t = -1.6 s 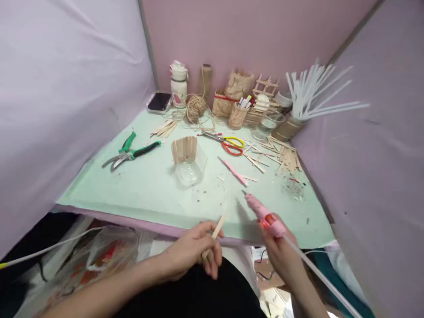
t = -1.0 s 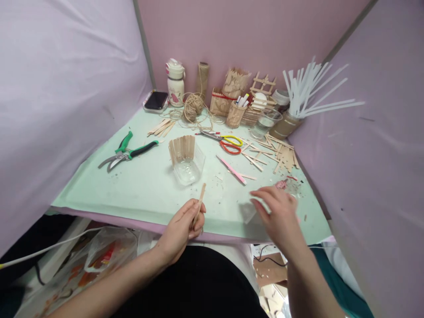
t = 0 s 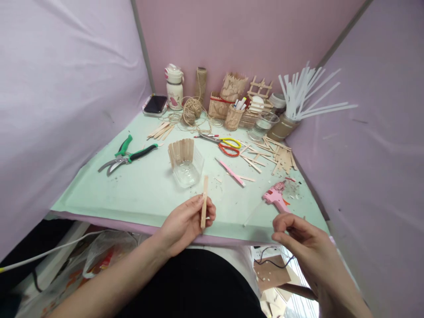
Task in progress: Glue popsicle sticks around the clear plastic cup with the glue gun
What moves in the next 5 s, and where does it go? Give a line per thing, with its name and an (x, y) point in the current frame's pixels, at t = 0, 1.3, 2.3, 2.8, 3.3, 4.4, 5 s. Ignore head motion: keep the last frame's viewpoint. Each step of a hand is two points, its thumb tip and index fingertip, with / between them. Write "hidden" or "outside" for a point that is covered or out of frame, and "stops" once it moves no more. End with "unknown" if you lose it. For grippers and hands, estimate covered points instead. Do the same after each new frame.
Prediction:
pink hot glue gun: (276, 198) (276, 198) (277, 198) (289, 199) (230, 226) (215, 225) (216, 226)
wooden popsicle stick: (205, 202) (208, 204) (199, 198) stops
left hand: (206, 197)/(209, 206) (204, 200)/(203, 196) (195, 200)/(192, 196) (194, 204)/(196, 198) (190, 205)/(191, 199) stops
right hand: (271, 229)/(278, 234) (224, 215)/(229, 215) (271, 206)/(285, 199) (288, 208)/(272, 202) (228, 234)/(222, 230) (215, 234)/(209, 232) (214, 235)/(208, 225)

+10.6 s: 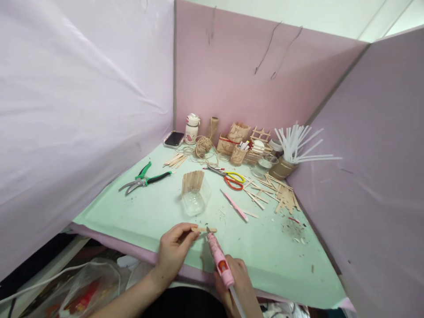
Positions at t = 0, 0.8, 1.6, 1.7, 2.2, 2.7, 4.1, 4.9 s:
right hand: (218, 269)/(216, 272) (220, 269)/(219, 274) (218, 271)/(216, 274) (217, 271)/(216, 274) (218, 271)/(218, 277) (226, 274)/(224, 279) (226, 274)/(224, 274) (224, 273)/(222, 271)

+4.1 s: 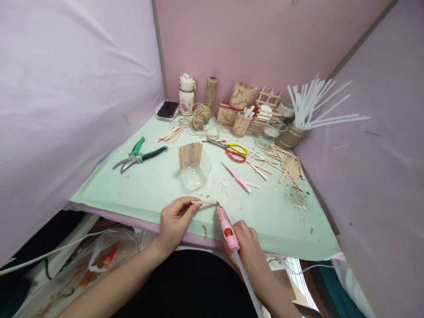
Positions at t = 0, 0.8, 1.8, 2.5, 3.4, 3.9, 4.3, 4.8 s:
right hand: (227, 239)/(225, 239) (225, 238)/(223, 237) (217, 242)/(217, 242) (227, 236)/(226, 240) stops

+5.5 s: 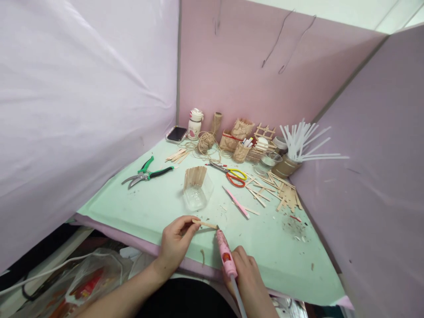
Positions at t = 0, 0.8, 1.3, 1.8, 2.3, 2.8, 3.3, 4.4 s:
pink hot glue gun: (226, 253) (226, 253) (244, 244) (237, 246) (230, 248) (229, 248) (229, 249) (229, 255)
right hand: (226, 264)/(224, 265) (227, 264)/(224, 265) (239, 256)/(232, 238) unknown

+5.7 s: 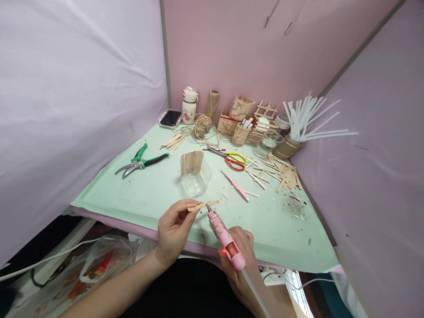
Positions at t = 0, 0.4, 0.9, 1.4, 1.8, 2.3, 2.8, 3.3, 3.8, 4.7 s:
pink hot glue gun: (226, 239) (226, 240) (227, 237) (232, 234) (234, 232) (239, 231) (223, 238) (229, 231) stops
wooden popsicle stick: (203, 206) (204, 206) (202, 206) (200, 206) (200, 206) (200, 205) (201, 207) (198, 205) stops
left hand: (196, 210)/(197, 206) (196, 212)/(198, 207) (194, 212)/(195, 207) (192, 211)/(193, 206) (190, 211)/(192, 206) (190, 210)/(192, 206) (193, 212)/(194, 207) (191, 210)/(191, 206) (183, 207)/(183, 203) (187, 207)/(188, 203)
right hand: (219, 247)/(217, 239) (221, 248)/(218, 240) (222, 245)/(218, 237) (227, 240)/(223, 221) (229, 240)/(224, 222) (234, 238)/(230, 229) (219, 248)/(215, 235) (223, 240)/(219, 221) (225, 234)/(222, 229) (224, 240)/(219, 225)

